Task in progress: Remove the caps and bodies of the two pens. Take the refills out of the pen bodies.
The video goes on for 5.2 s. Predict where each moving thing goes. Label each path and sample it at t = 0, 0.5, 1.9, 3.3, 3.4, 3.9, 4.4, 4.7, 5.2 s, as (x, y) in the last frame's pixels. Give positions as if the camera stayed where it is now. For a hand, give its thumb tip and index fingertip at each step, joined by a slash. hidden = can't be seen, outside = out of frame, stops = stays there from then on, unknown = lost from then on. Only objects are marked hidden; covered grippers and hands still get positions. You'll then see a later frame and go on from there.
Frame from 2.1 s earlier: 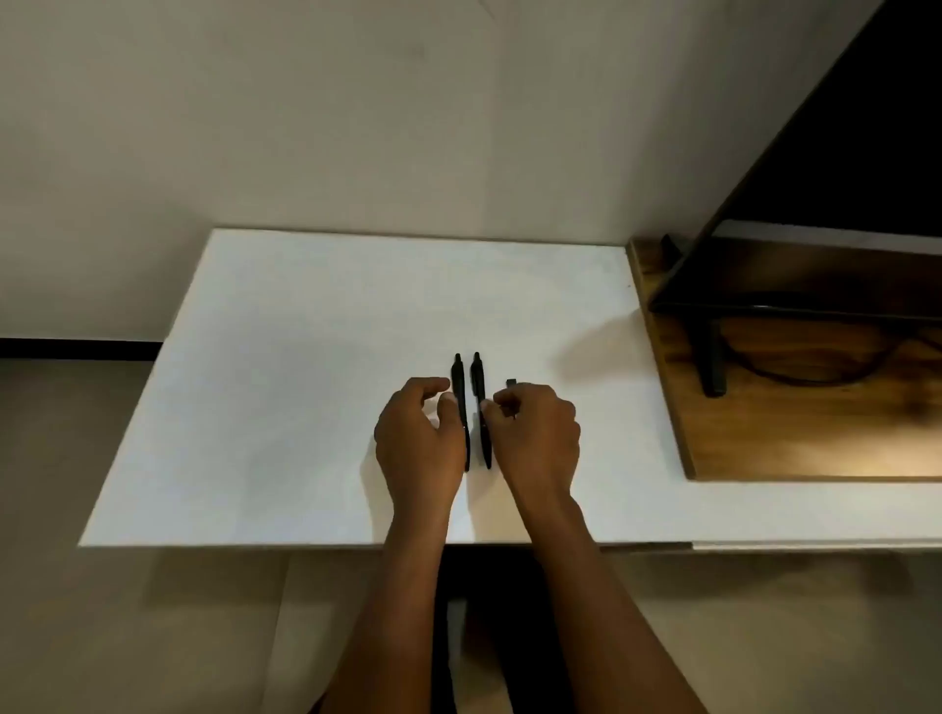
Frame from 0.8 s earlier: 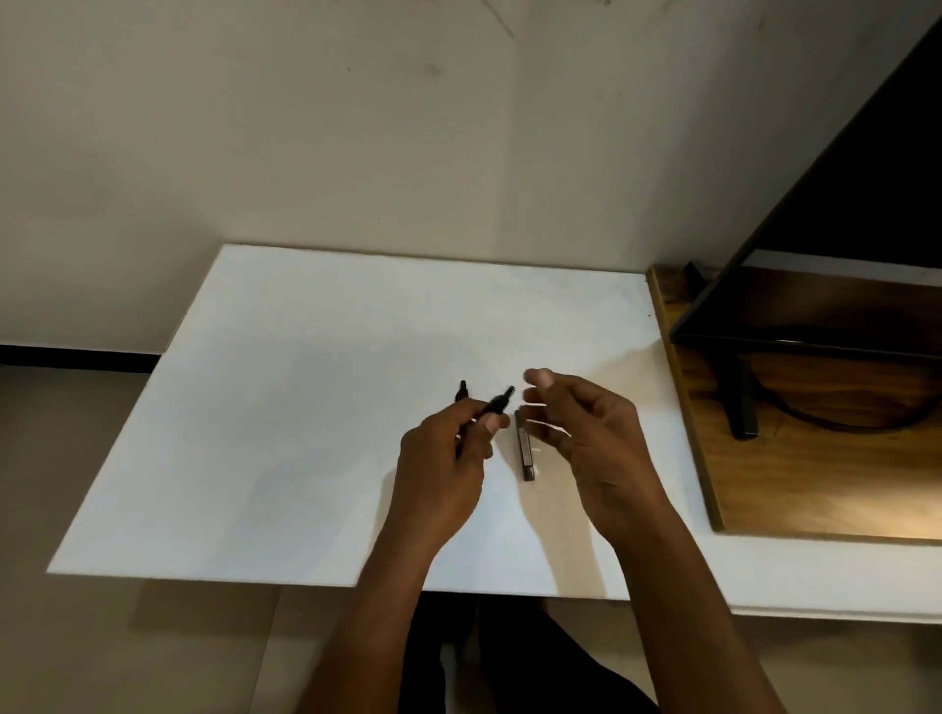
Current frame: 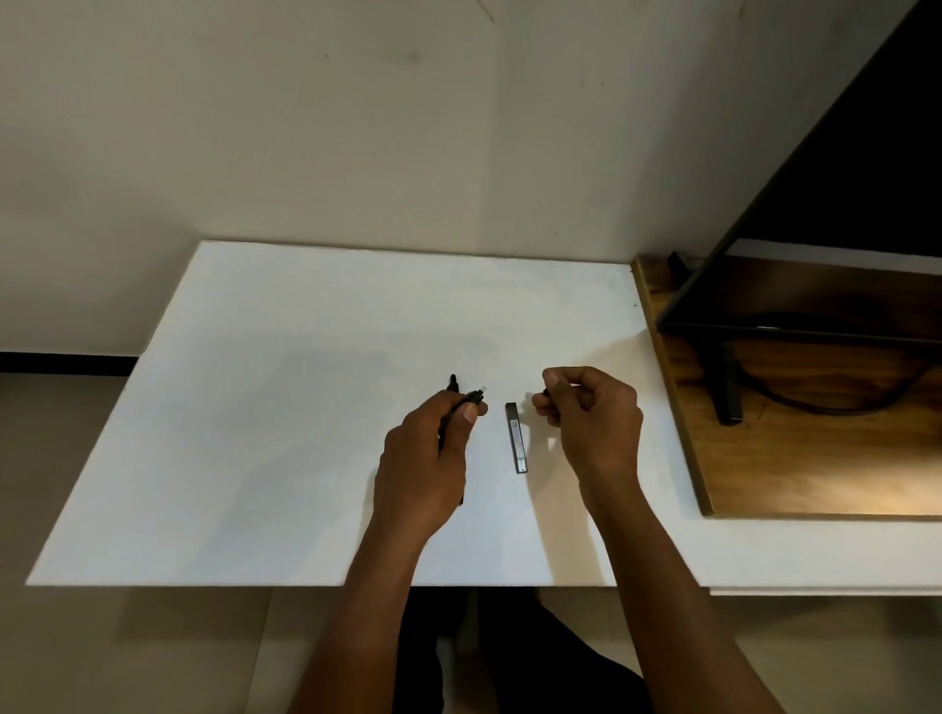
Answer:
black mechanical pencil: (453, 415) (447, 411) (471, 421) (451, 412) (449, 419) (450, 427) (446, 418) (435, 422) (433, 423)
clear lead refill case: (517, 439) (517, 439) (517, 439) (524, 434) (525, 435) (516, 450) (501, 405) (489, 399) (489, 406)
small black pencil cap: (546, 393) hidden (528, 404) (528, 404) (528, 404) (528, 404) hidden hidden hidden
square black lead case cap: (511, 408) (511, 408) (511, 408) (510, 410) (510, 410) (494, 428) (492, 376) (494, 372) (490, 384)
tiny white pencil eraser: (483, 390) (474, 388) hidden hidden hidden (540, 411) hidden hidden hidden
left hand: (468, 399)/(484, 404) (459, 401)/(465, 399) (480, 419)/(497, 412) (462, 401)/(473, 407) (468, 402)/(474, 411) (473, 413)/(476, 413) (473, 407)/(475, 405) (481, 409)/(477, 403) (487, 423)/(482, 417)
right hand: (556, 375)/(548, 378) (521, 386)/(513, 393) (567, 391)/(560, 393) (507, 431)/(522, 428) (509, 434)/(521, 429) (499, 453)/(528, 443) (484, 409)/(501, 398) (473, 404)/(487, 393) (489, 404)/(484, 396)

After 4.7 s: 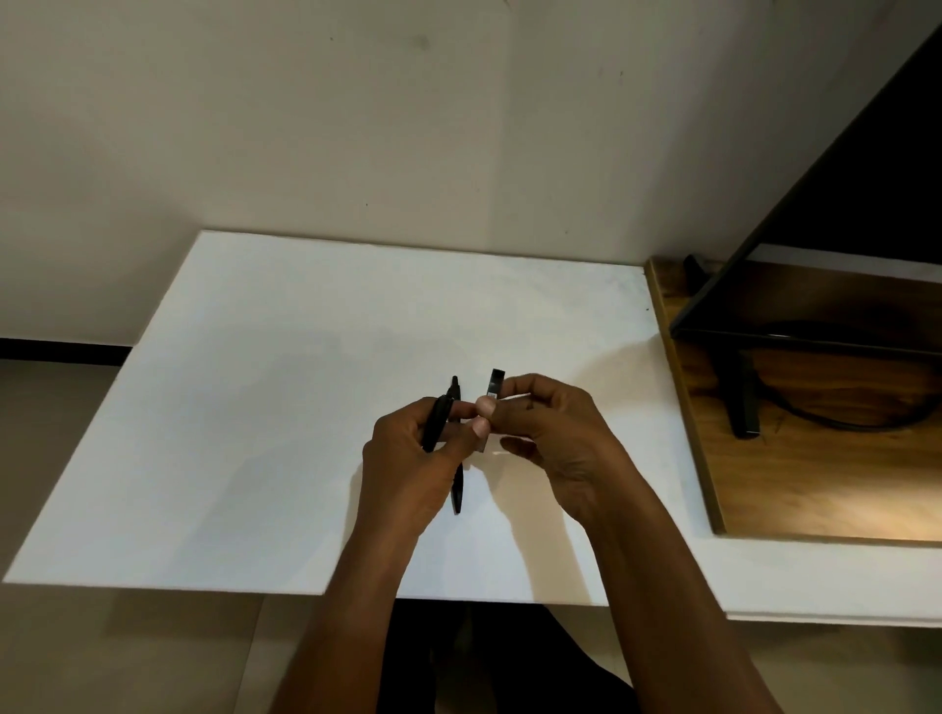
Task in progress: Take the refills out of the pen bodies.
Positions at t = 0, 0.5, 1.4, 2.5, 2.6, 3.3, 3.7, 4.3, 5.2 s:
black mechanical pencil: (434, 427) (432, 428) (426, 436) (427, 434) (425, 426) (409, 418) (416, 424) (424, 429) (424, 425)
clear lead refill case: (489, 409) (485, 418) (476, 435) (476, 433) (474, 426) (469, 415) stops
square black lead case cap: (497, 375) (493, 388) hidden hidden hidden hidden hidden hidden (539, 426)
left hand: (483, 415)/(479, 408) (488, 430)/(483, 423) (472, 446)/(470, 444) (464, 420)/(467, 421) (465, 409)/(465, 409) (448, 398)/(448, 400) (450, 405)/(454, 412) (453, 411)/(467, 427) (457, 408)/(471, 416)
right hand: (475, 408)/(489, 398) (491, 410)/(487, 401) (528, 390)/(525, 399) (498, 413)/(489, 416) (498, 421)/(490, 420) (501, 426)/(496, 410) (512, 402)/(513, 394) (513, 387)/(513, 377) (516, 375)/(516, 365)

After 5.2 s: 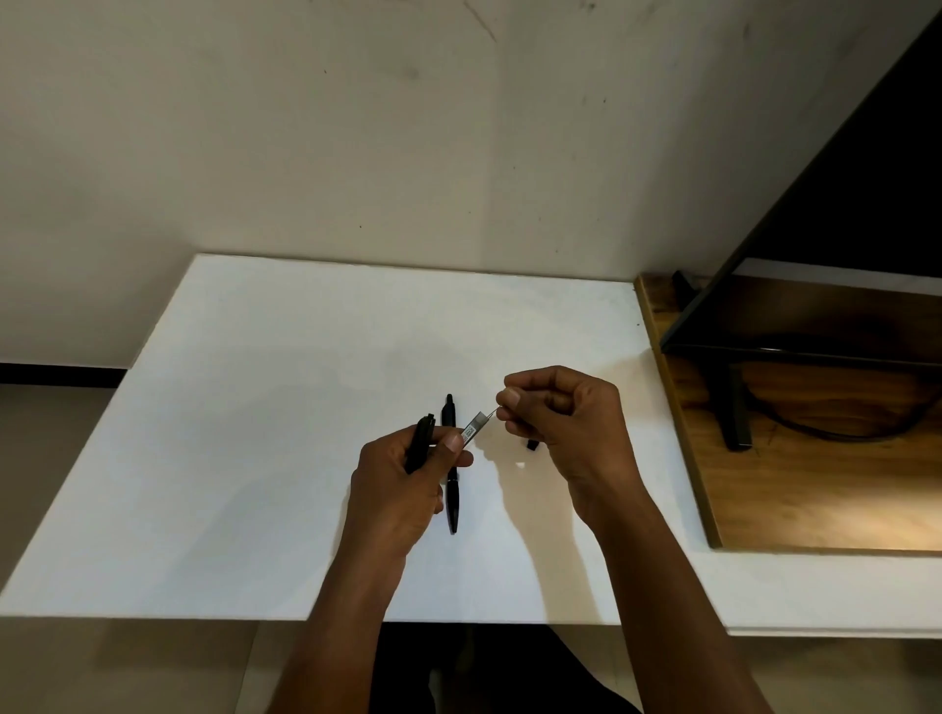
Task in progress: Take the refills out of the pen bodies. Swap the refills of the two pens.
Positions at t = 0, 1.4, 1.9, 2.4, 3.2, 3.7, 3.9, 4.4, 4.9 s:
black mechanical pencil: (418, 446) (429, 452) (468, 468) (485, 468) (474, 449) (472, 450) (466, 447) (458, 430) (459, 431)
clear lead refill case: (468, 434) (474, 452) (498, 482) (510, 492) stops
thin pencil lead: (493, 412) (547, 468) (544, 474) (538, 439) (519, 407) (506, 413) (495, 414) hidden hidden
left hand: (451, 429)/(465, 437) (469, 441)/(471, 447) (495, 464)/(488, 483) (511, 465)/(500, 482) (497, 438)/(502, 431) (498, 434)/(501, 430) (493, 426)/(497, 428) (484, 418)/(469, 416) (480, 420)/(468, 421)
right hand: (509, 395)/(508, 385) (552, 429)/(558, 421) (546, 438)/(552, 435) (550, 418)/(555, 409) (550, 372)/(552, 360) (521, 384)/(525, 377) (507, 394)/(506, 389) (546, 423)/(540, 416) (548, 430)/(534, 427)

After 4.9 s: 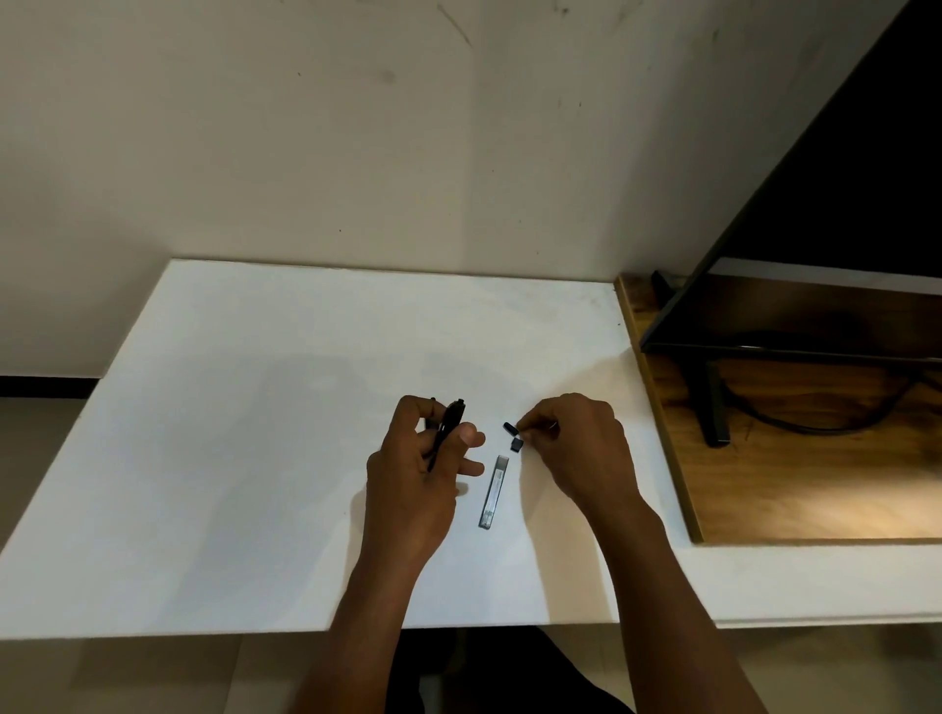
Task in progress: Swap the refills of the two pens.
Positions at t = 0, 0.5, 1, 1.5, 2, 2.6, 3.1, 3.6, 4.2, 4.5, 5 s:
small black pencil cap: (511, 428) (511, 428) (511, 428) (511, 428) (511, 428) (510, 427) (479, 400) (472, 408) (470, 413) (469, 407) (468, 397)
tiny white pencil eraser: (521, 434) (478, 408) (479, 414) (483, 416) (488, 419) (468, 414) (471, 411) hidden hidden hidden hidden
left hand: (464, 423)/(452, 423) (475, 431)/(458, 428) (475, 435)/(460, 431) (474, 441)/(464, 436) (482, 441)/(471, 436) (464, 438)/(456, 434) (468, 434)/(454, 429) (467, 431)/(456, 428) (471, 434)/(457, 431) (470, 435)/(456, 437) (471, 421)/(458, 403)
right hand: (533, 430)/(519, 428) (493, 405)/(485, 400) (490, 414)/(482, 411) (496, 426)/(488, 429) (518, 400)/(516, 379) (518, 420)/(508, 424) (494, 392)/(481, 382) (487, 397)/(476, 392) (481, 407)/(470, 401) (474, 413)/(466, 411) (481, 405)/(470, 393)

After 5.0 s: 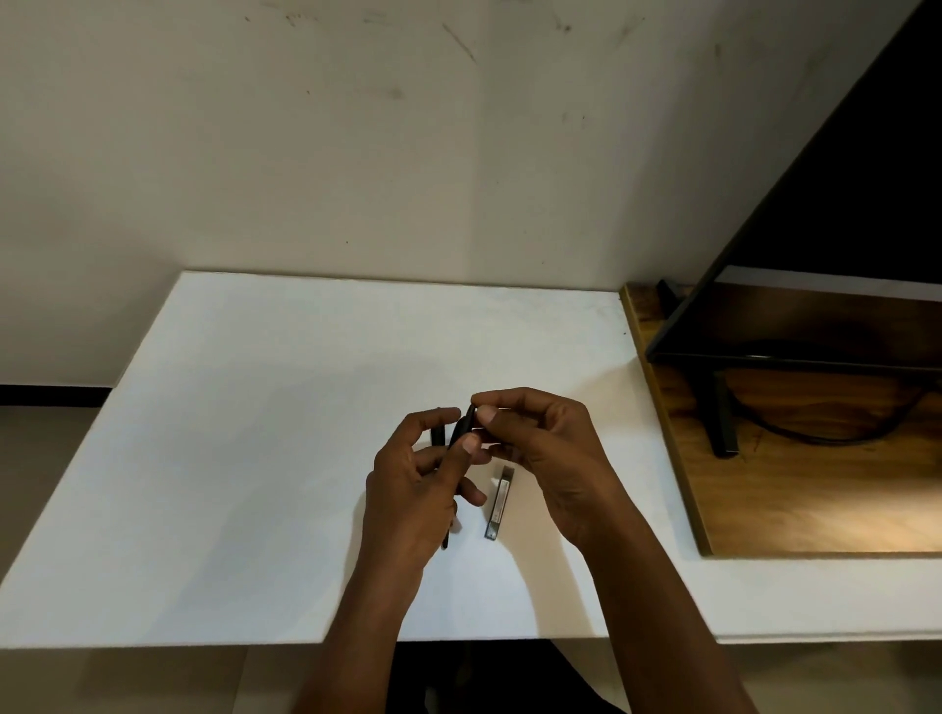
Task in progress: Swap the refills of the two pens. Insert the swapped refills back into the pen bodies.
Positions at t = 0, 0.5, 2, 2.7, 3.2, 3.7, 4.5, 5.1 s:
black mechanical pencil: (456, 442) (457, 457) (578, 433) (583, 429) (548, 432) (502, 438) (457, 450) (448, 484)
black mechanical pencil: (439, 440) (439, 440) (439, 440) (439, 440) (439, 440) (448, 473) (399, 438) (462, 453)
small black pencil cap: (473, 408) (471, 405) hidden (657, 398) (595, 387) (490, 381) (454, 406) (453, 410)
small black pencil cap: (438, 411) (438, 411) (438, 411) (438, 411) (438, 411) (440, 408) (410, 375) (457, 376)
left hand: (475, 432)/(462, 413) (477, 431)/(463, 419) (493, 452)/(511, 447) (496, 453)/(512, 447) (437, 443)/(441, 455) (462, 473)/(433, 474) (430, 439)/(423, 436) (470, 463)/(475, 454)
right hand: (485, 416)/(475, 403) (478, 412)/(471, 393) (635, 383)/(636, 421) (648, 371)/(638, 415) (546, 392)/(538, 396) (518, 430)/(501, 402) (451, 431)/(472, 447) (489, 391)/(481, 396)

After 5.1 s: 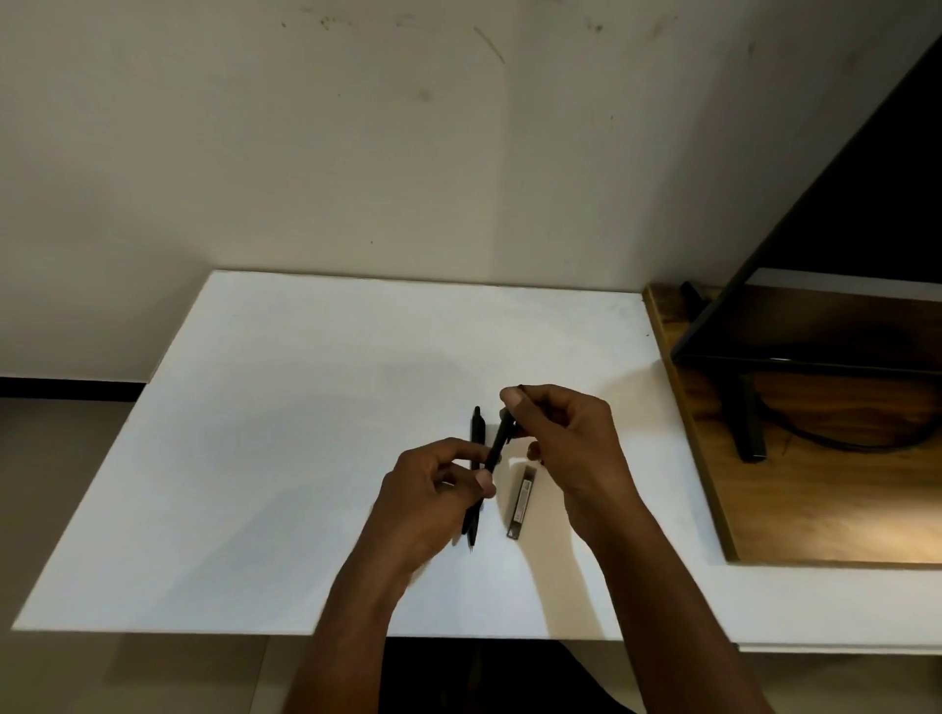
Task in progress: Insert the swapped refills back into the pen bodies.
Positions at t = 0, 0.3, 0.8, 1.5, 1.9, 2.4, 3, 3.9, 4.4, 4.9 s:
black mechanical pencil: (493, 456) (530, 458) (469, 462) (478, 440) (467, 444) (460, 445) (471, 447) (461, 446) (458, 463) (453, 457)
clear lead refill case: (521, 502) (521, 502) (521, 502) (521, 502) (521, 502) (521, 502) (521, 502) (521, 502) (524, 512) (503, 465)
small black pencil cap: (480, 379) (505, 379) (480, 390) (505, 423) (515, 436) (517, 441) (520, 447) (520, 447) (520, 447) hidden
left hand: (490, 465)/(496, 457) (448, 403)/(460, 403) (470, 423)/(474, 401) (477, 441)/(490, 431) (465, 447)/(475, 434) (467, 445)/(476, 437) (469, 452)/(480, 444) (459, 449)/(470, 444) (476, 458)/(476, 449) (482, 453)/(478, 446)
right hand: (510, 394)/(502, 398) (513, 379)/(479, 387) (481, 400)/(468, 403) (571, 390)/(556, 392) (517, 427)/(511, 424) (482, 423)/(475, 431) (561, 412)/(565, 402) (535, 433)/(548, 448) (513, 485)/(549, 492) (506, 447)/(511, 459)

